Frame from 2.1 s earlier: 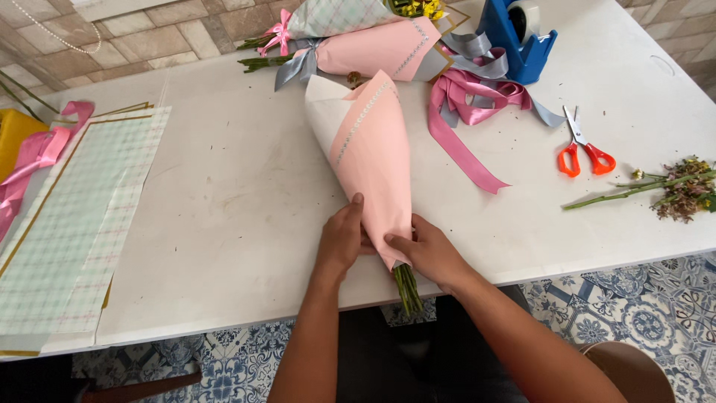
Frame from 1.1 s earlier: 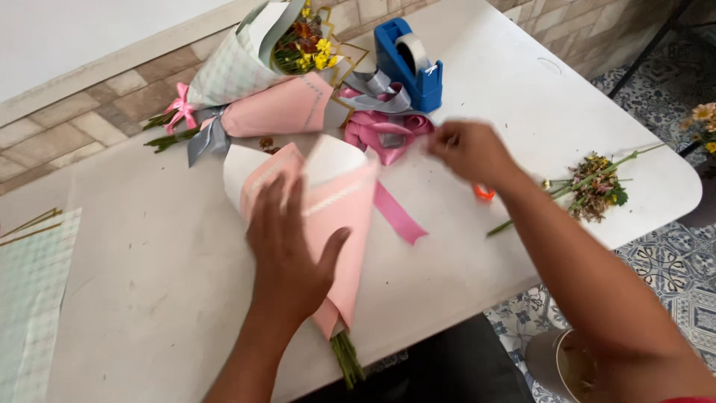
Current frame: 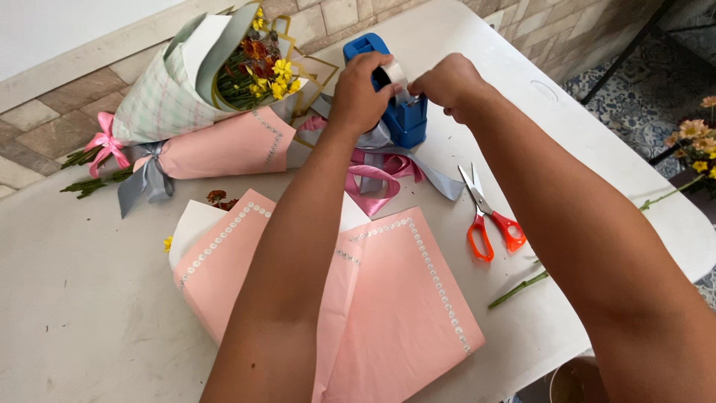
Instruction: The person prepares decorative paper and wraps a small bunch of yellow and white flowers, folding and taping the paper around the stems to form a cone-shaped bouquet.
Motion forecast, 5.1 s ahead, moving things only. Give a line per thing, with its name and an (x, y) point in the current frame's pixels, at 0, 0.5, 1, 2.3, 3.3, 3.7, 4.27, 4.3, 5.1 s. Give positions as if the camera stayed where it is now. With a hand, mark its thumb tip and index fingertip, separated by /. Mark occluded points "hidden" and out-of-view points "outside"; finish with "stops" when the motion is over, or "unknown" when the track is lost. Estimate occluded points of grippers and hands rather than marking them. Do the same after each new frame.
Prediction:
pink and white wrapping paper: (358, 293) (358, 293) (358, 293) (320, 276) (286, 304) (264, 307) (255, 307) stops
flower bunch in gold-edged translucent wrap: (268, 297) (268, 297) (268, 297) (277, 312) (281, 331) (275, 336) (255, 344) (254, 346) (261, 343)
piece of clear tape: hidden (411, 102) (414, 133) (366, 388) outside outside (322, 341) (321, 345) (332, 369)
left hand: (397, 85)/(391, 59) (394, 82)/(396, 65) (392, 79)/(394, 63) (321, 368)/(324, 346) outside outside outside outside outside
right hand: (407, 91)/(429, 88) (417, 108)/(432, 112) (415, 126)/(425, 130) outside outside outside outside/(327, 335) outside/(327, 337) outside/(342, 355)

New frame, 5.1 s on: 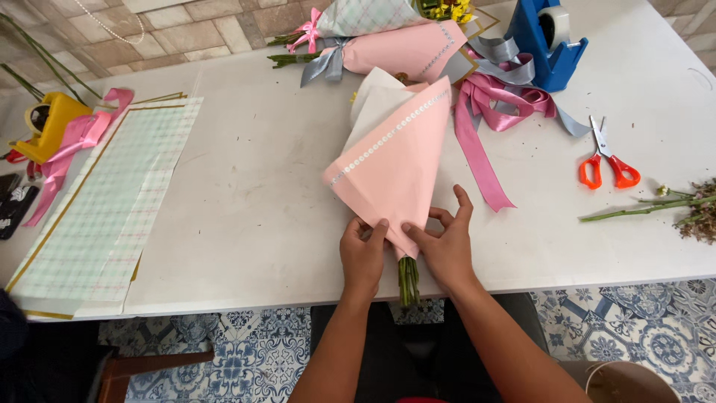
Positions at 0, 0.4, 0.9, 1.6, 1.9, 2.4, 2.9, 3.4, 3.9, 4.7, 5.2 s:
pink and white wrapping paper: (394, 159) (398, 162) (411, 155) (428, 185) (420, 190) (386, 198) (384, 200) (386, 194) (403, 190) (412, 194) (436, 188)
flower bunch in gold-edged translucent wrap: (397, 174) (401, 176) (399, 178) (371, 172) (355, 177) (353, 168) (376, 165) (374, 158) (360, 163) (341, 169) (349, 175)
piece of clear tape: (456, 188) (462, 191) (492, 179) (596, 204) (607, 205) (509, 196) (423, 187) (433, 190) (420, 193) (393, 197) (408, 210)
left hand: (386, 219)/(383, 218) (383, 209)/(385, 217) (399, 228)/(417, 226) (371, 240)/(369, 199) (355, 230)/(328, 193) (322, 230)/(313, 220) (297, 236)/(300, 236) (246, 230)/(246, 238) (291, 247)/(287, 257) (295, 195)/(299, 210) (409, 160)/(401, 166)
right hand: (406, 227)/(461, 190) (413, 221)/(464, 195) (411, 243)/(496, 182) (525, 226)/(594, 206) (527, 235)/(606, 206) (491, 226)/(575, 191) (389, 256)/(428, 193) (407, 254)/(436, 193) (390, 253)/(426, 195) (373, 258)/(395, 201) (382, 261)/(410, 210)

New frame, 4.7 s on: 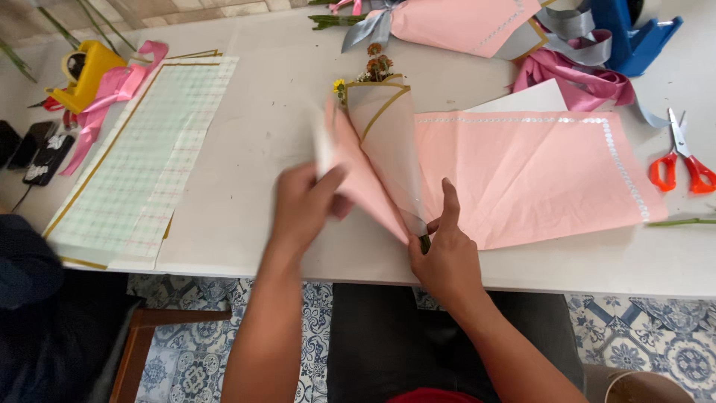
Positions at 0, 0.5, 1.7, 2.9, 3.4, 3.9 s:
pink and white wrapping paper: (470, 179) (488, 175) (485, 174) (378, 118) (375, 143) (374, 138)
flower bunch in gold-edged translucent wrap: (388, 146) (396, 153) (399, 159) (394, 144) stops
piece of clear tape: (445, 180) (460, 197) (702, 205) (313, 82) (467, 160) (474, 164)
left hand: (341, 169)/(344, 186) (462, 142)/(451, 148) (429, 213)/(436, 195) (403, 223)/(402, 234) (402, 207)/(393, 202) (400, 191)/(398, 192)
right hand: (415, 244)/(448, 185) (425, 248)/(463, 197) (581, 227)/(697, 207) (324, 172)/(325, 83) (418, 208)/(471, 160) (421, 198)/(476, 167)

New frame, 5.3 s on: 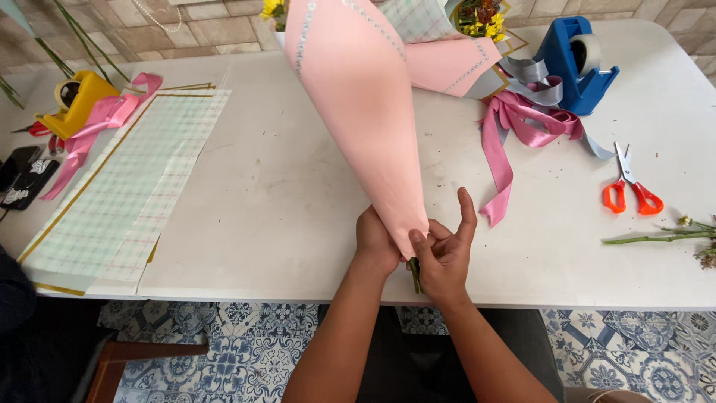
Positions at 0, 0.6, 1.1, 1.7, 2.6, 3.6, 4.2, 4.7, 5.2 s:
pink and white wrapping paper: (364, 112) (362, 104) (399, 135) (416, 177) (416, 185) (410, 190) (415, 192) stops
flower bunch in gold-edged translucent wrap: (364, 118) (366, 115) (402, 135) (416, 186) (415, 190) (409, 195) (413, 194) stops
piece of clear tape: (462, 190) (468, 197) (465, 198) (476, 176) (375, 104) (359, 146) (373, 162) (377, 163) (383, 165)
left hand: (386, 196)/(398, 199) (372, 195)/(385, 181) (388, 185)/(384, 184) (401, 203)/(394, 200) (394, 188)/(387, 171) (394, 196)/(390, 180) stops
right hand: (418, 232)/(467, 196) (416, 237)/(470, 196) (419, 233)/(467, 202) (459, 202)/(479, 172) (388, 157)/(376, 107) (381, 159)/(366, 152) (386, 171)/(378, 164) (387, 170)/(383, 157) (396, 162)/(396, 150)

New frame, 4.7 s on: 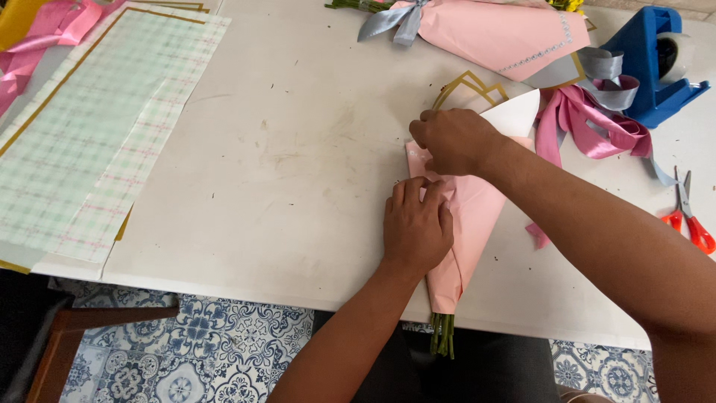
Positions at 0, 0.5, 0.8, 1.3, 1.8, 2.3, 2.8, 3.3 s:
pink and white wrapping paper: (470, 201) (470, 200) (475, 196) (474, 178) (516, 128) (537, 104) (553, 93) (592, 54)
flower bunch in gold-edged translucent wrap: (468, 204) (467, 203) (471, 201) (470, 190) (516, 128) (537, 104) (563, 66) (596, 45)
left hand: (442, 206)/(440, 188) (443, 204)/(437, 187) (446, 208)/(431, 181) (465, 282)/(428, 264) (473, 269)/(453, 248) (511, 253)/(503, 242) (540, 217)/(510, 185) (529, 221)/(528, 220)
right hand: (432, 164)/(430, 148) (444, 156)/(446, 142) (490, 202)/(504, 211) (470, 260)/(469, 264) (446, 264)/(426, 237) (501, 266)/(470, 225) (492, 195)/(499, 149) (553, 148)/(542, 115)

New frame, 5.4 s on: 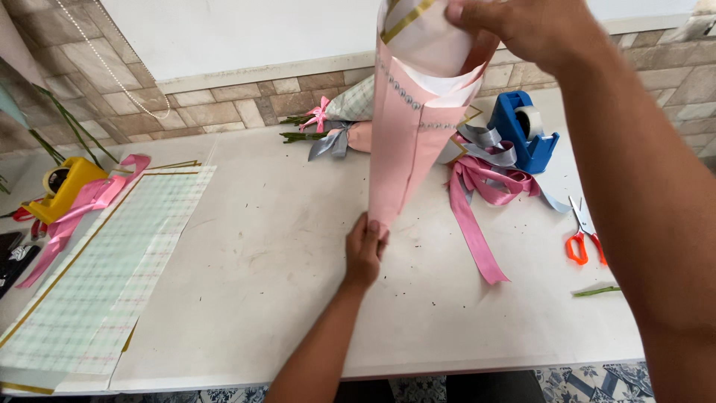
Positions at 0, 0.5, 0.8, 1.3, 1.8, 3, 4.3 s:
pink and white wrapping paper: (412, 129) (392, 139) (411, 139) (407, 154) (360, 162) (356, 153) (376, 135)
flower bunch in gold-edged translucent wrap: (414, 106) (394, 114) (414, 112) (405, 122) (359, 122) (352, 121) (373, 111)
left hand: (377, 224)/(383, 237) (366, 225)/(380, 233) (369, 227)/(382, 227) (362, 224)/(374, 210) (355, 223)/(365, 232) (350, 224)/(365, 221) (365, 227)/(382, 239)
right hand: (451, 24)/(463, 49) (449, 78)/(472, 38) (439, 35)/outside (424, 53)/(425, 44) (386, 95)/(382, 64) (376, 120)/(367, 92) (360, 243)/(360, 192)

